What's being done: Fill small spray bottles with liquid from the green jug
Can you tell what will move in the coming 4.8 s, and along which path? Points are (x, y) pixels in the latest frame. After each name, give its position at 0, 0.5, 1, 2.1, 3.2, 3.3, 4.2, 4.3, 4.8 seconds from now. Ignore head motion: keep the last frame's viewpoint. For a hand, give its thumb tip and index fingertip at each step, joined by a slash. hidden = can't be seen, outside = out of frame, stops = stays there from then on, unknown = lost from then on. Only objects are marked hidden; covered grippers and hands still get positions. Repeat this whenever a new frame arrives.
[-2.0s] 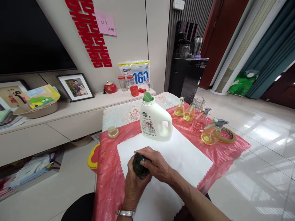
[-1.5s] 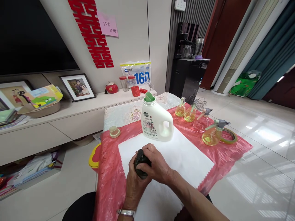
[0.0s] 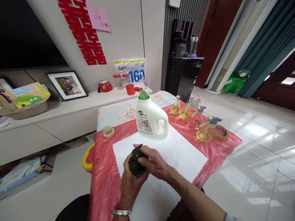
dark green round bottle: (138, 165) (138, 165) (138, 165) (138, 165) (183, 133) (182, 133) (186, 131) stops
black pump head with white tube: (136, 151) (134, 152) (133, 154) (135, 152) (188, 121) (189, 120) stops
left hand: (146, 167)/(132, 154) (146, 167)/(132, 155) (148, 167)/(133, 154) (146, 167)/(131, 154) (143, 166)/(141, 156) (143, 166)/(141, 156) (142, 166)/(141, 157) (143, 166)/(141, 157) (142, 169)/(148, 162)
right hand: (138, 160)/(134, 156) (137, 163)/(133, 145) (134, 164)/(133, 152) (132, 167)/(137, 155) (184, 124)/(186, 122) (184, 124)/(186, 122) (183, 134)/(189, 121) (183, 135)/(190, 122) (185, 156)/(186, 146)

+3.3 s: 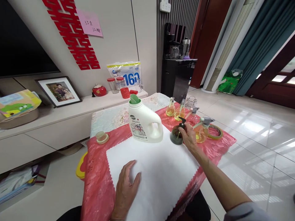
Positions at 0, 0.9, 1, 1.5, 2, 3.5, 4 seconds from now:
left hand: (137, 172)/(135, 162) (137, 172)/(135, 163) (137, 172)/(136, 163) (136, 175)/(142, 168) (136, 185)/(142, 175) (123, 194)/(125, 178) (119, 187)/(113, 175)
right hand: (178, 127)/(181, 123) (177, 137)/(183, 123) (178, 137)/(184, 123) (179, 159)/(181, 148) (167, 171)/(167, 162) (163, 169)/(160, 156) (158, 172)/(153, 159)

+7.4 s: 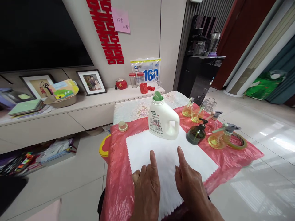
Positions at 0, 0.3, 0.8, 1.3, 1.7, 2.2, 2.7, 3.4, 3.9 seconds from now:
pale detergent jug with green spout: (162, 119) (162, 119) (162, 120) (163, 123) (160, 140) stops
left hand: (147, 173)/(152, 154) (148, 174)/(155, 157) (144, 162)/(143, 152) (144, 163)/(143, 152) (142, 164)/(142, 153) (123, 139)/(123, 136) (125, 137)/(125, 135) (150, 169)/(145, 155) (148, 170)/(145, 158)
right hand: (180, 168)/(181, 149) (176, 163)/(176, 145) (173, 124)/(176, 117) (174, 125)/(176, 123) (173, 140)/(173, 133) (197, 164)/(196, 154) (199, 168)/(198, 160) (191, 135)/(206, 129) (189, 137)/(200, 130)

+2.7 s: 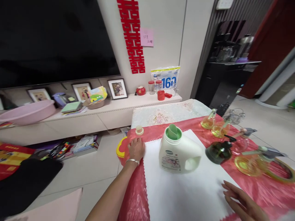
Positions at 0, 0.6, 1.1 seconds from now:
dark green round bottle: (218, 152) (225, 151) (225, 154)
left hand: (141, 142)/(141, 141) (164, 181)/(160, 166) (162, 182)/(160, 168)
right hand: (224, 196)/(222, 184) (213, 152)/(233, 147) (210, 154)/(224, 147)

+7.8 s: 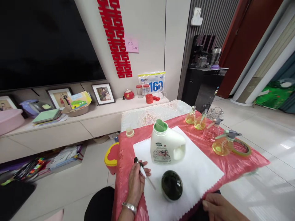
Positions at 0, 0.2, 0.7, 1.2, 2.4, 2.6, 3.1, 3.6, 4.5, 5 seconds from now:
dark green round bottle: (172, 185) (172, 185) (172, 185) (192, 168) (177, 121) (176, 121) (176, 117) stops
right hand: (199, 197)/(205, 205) (192, 199)/(188, 178) (169, 199)/(174, 167) (188, 180)/(195, 147) (178, 128)/(173, 110) (178, 126)/(172, 110) (182, 123)/(170, 110) (185, 120)/(168, 111) (184, 117)/(169, 110) (185, 116)/(170, 110)

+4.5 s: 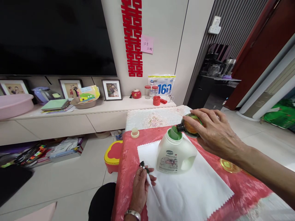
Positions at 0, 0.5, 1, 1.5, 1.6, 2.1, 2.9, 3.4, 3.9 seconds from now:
dark green round bottle: (193, 125) (193, 125) (193, 124) (193, 123) (194, 123) (194, 120) (195, 117) (194, 117) (206, 131)
right hand: (202, 128)/(187, 119) (202, 127)/(188, 119) (203, 126)/(188, 118) (202, 124)/(188, 118) (201, 124)/(187, 118) (201, 123)/(187, 117) (196, 123)/(183, 121) (194, 126)/(181, 124) (206, 138)/(201, 121)

